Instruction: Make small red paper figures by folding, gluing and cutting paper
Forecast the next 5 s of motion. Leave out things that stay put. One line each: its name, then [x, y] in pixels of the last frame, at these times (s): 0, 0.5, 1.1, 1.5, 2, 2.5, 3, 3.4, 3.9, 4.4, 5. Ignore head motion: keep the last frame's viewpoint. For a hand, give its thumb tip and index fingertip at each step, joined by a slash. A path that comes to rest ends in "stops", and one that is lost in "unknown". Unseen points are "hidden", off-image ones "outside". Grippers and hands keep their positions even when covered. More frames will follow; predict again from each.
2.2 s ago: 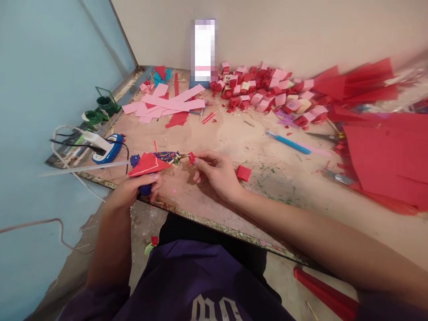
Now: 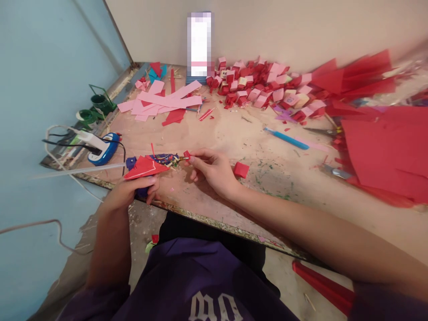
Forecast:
blue hot glue gun: [152, 162] [151, 161] [151, 160] [151, 160] [150, 159] [150, 157] [132, 137] [136, 142] [142, 149] stops
small folded red paper piece: [187, 156] [187, 157] [187, 157] [187, 158] [187, 158] [187, 158] [205, 146] [287, 143] [290, 149] [295, 151] [280, 163]
red paper cube: [241, 169] [241, 169] [241, 169] [241, 169] [241, 169] [241, 169] [241, 169] [241, 169] [242, 175] [255, 145] [264, 156]
left hand: [158, 178]/[149, 192] [157, 177]/[149, 188] [157, 177]/[149, 184] [157, 176]/[149, 185] [157, 176]/[149, 185] [155, 172]/[149, 179] [138, 148]/[130, 146] unknown
right hand: [185, 157]/[188, 159] [186, 157]/[187, 160] [185, 158]/[186, 160] [185, 156]/[185, 160] [186, 158]/[184, 160] [186, 158]/[184, 159] [205, 146]/[204, 151] [285, 145]/[283, 148] [290, 151]/[288, 153] [298, 152]/[296, 154] [283, 165]/[281, 166]

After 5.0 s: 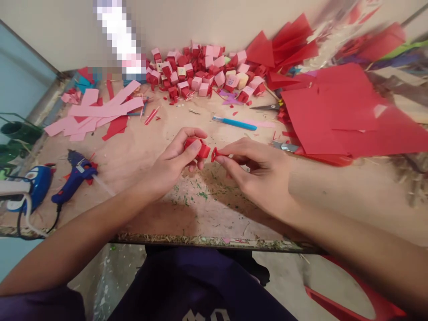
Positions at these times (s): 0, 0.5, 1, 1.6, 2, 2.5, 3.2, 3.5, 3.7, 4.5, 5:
small folded red paper piece: [215, 154] [211, 158] [210, 158] [211, 160] hidden hidden hidden hidden hidden [207, 157] [213, 145]
red paper cube: [201, 150] [201, 152] [201, 152] [205, 159] [205, 160] [205, 161] [206, 161] [206, 161] [206, 162] [200, 153] [203, 143]
left hand: [206, 139]/[204, 139] [206, 140]/[204, 143] [208, 146]/[208, 145] [205, 145]/[220, 142] [204, 143]/[220, 146] [206, 143]/[221, 148] [209, 143]/[222, 149] [206, 144]/[220, 146] [206, 143]/[220, 145] [206, 149]/[213, 137] [200, 142]/[202, 124]
right hand: [218, 156]/[215, 158] [217, 159]/[212, 164] [217, 159]/[211, 164] [217, 161]/[209, 164] [216, 161]/[207, 164] [218, 163]/[206, 167] [217, 163]/[207, 167] [217, 162]/[207, 167] [217, 163]/[208, 167] [213, 162]/[206, 160] [213, 156]/[213, 136]

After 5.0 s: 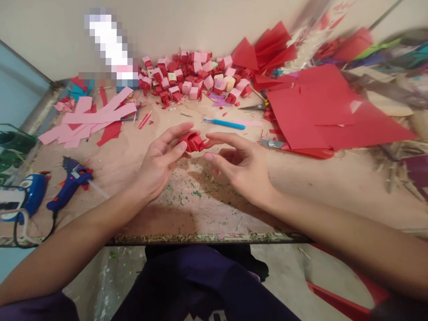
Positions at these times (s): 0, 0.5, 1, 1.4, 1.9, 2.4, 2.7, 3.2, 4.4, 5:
small folded red paper piece: [203, 144] [202, 151] [204, 162] [204, 169] [205, 177] hidden hidden hidden hidden hidden
red paper cube: [193, 143] [195, 143] [195, 152] [195, 154] [201, 167] [200, 169] [202, 169] [200, 167] [186, 151] [187, 151]
blue pen: [225, 124] [225, 124] [225, 124] [225, 124] [225, 128] [224, 131] [225, 132] [224, 128] [215, 146] [214, 146]
left hand: [190, 141]/[191, 125] [199, 158]/[199, 125] [204, 164]/[203, 146] [199, 163]/[201, 144] [206, 182]/[210, 150] [208, 178]/[213, 156] [207, 180]/[214, 154] [203, 173]/[213, 159] [200, 158]/[196, 136] [195, 156]/[198, 140]
right hand: [202, 154]/[203, 136] [202, 152]/[203, 140] [207, 157]/[201, 156] [220, 130]/[214, 125] [221, 130]/[214, 127] [219, 135]/[212, 129] [219, 132]/[213, 128] [224, 131]/[213, 124] [193, 165]/[192, 149] [193, 159]/[195, 153]

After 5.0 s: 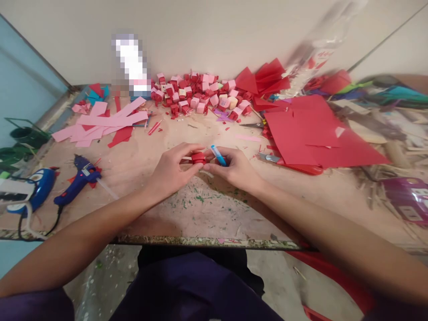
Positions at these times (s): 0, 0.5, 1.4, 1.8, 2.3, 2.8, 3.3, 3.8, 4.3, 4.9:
red paper cube: [198, 158] [198, 170] stops
blue pen: [219, 156] [216, 153] [229, 152] [230, 156] [248, 139] [231, 156] [228, 164] [224, 166] [222, 167] [220, 167]
left hand: [201, 163]/[205, 150] [204, 171]/[205, 147] [208, 164]/[205, 154] [205, 161]/[199, 166] [195, 140]/[189, 150] [196, 161]/[194, 159] [200, 171]/[200, 168] [200, 170]/[203, 170] [201, 170]/[201, 173] [201, 170]/[200, 175]
right hand: [200, 166]/[201, 161] [210, 151]/[209, 158] [212, 156]/[212, 157] [207, 160]/[210, 159] [232, 131]/[230, 137] [213, 152]/[212, 150] [208, 163]/[208, 162] [206, 165]/[205, 165] stops

